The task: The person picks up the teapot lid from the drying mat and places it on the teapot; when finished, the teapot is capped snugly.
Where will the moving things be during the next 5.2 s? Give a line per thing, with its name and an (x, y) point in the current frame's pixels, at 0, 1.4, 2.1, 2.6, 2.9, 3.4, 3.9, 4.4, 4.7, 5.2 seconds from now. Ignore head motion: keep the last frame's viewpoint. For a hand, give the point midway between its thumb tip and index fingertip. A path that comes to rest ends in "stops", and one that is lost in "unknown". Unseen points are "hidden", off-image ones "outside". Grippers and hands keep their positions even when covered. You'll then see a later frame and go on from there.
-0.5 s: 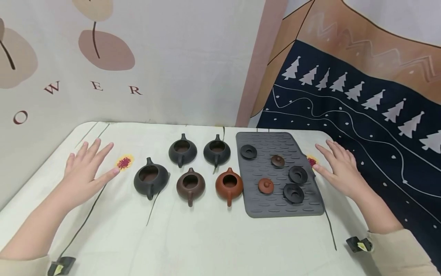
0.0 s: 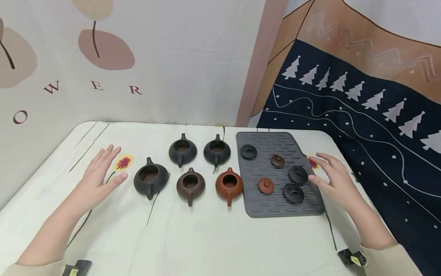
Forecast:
large black teapot lid: (294, 193) (293, 194) (293, 193) (293, 191) (290, 189) (274, 183) (254, 176) (229, 174) (216, 174) (192, 176)
right hand: (303, 167) (290, 193) (289, 193) (289, 190) (285, 188) (270, 182) (250, 176) (224, 173) (209, 173) (186, 174)

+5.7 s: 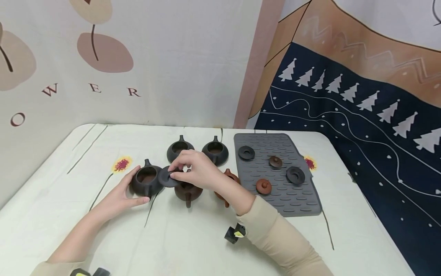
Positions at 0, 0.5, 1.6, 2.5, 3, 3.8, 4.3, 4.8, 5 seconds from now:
large black teapot lid: (169, 176) (158, 171) (149, 168) (145, 174) stops
right hand: (164, 175) (152, 168) (142, 165) (137, 171) (137, 171) (150, 165) (172, 165) (200, 167) (213, 164)

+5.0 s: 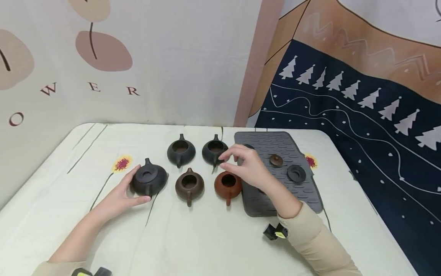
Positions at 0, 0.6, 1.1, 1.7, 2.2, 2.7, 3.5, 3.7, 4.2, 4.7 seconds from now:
dark brown teapot lid: (276, 160) (276, 160) (276, 160) (276, 160) (276, 160) (276, 160) (276, 160) (275, 158) (269, 155) (258, 155)
right hand: (214, 163) (241, 155) (262, 151) (273, 155) (273, 156) (271, 157) (270, 156) (268, 155) (263, 153) (254, 152)

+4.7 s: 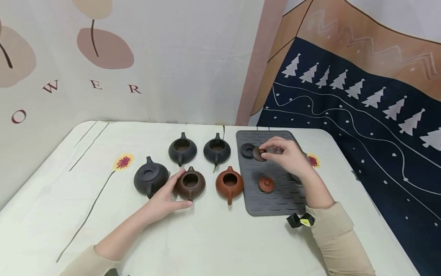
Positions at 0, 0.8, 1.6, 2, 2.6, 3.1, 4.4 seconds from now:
dark brown teapot lid: (260, 154) (233, 167) (202, 176) (192, 179) stops
right hand: (256, 151) (228, 166) (195, 174) (186, 176) (182, 178) (181, 178) (222, 171)

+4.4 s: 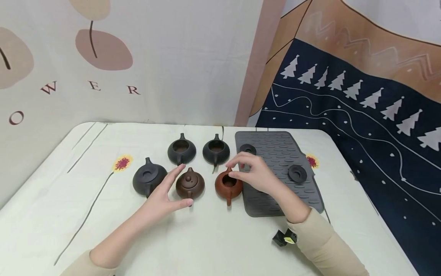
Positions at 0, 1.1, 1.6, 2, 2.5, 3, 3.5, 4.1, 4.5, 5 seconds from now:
red clay teapot lid: (266, 185) (266, 185) (265, 185) (266, 185) (265, 185) (265, 184) (259, 181) (247, 175) (238, 175) (231, 178)
left hand: (182, 183) (214, 184) (221, 183) stops
right hand: (221, 172) (262, 181) (261, 183) (260, 184) (259, 184) (259, 183) (253, 179) (242, 174) (233, 174) (225, 177)

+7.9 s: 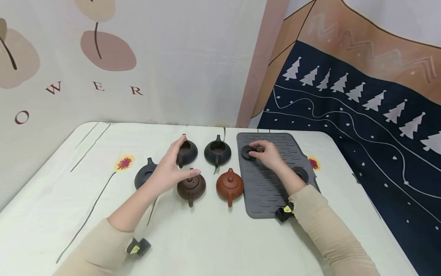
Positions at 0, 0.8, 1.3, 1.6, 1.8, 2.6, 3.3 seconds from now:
small black teapot lid: (249, 153) (249, 153) (249, 153) (249, 153) (249, 152) (246, 147) (232, 141)
left hand: (186, 153) (172, 145) (171, 146) (171, 149) stops
right hand: (244, 149) (243, 151) (243, 150) (244, 150) (244, 150) (240, 145) (226, 139)

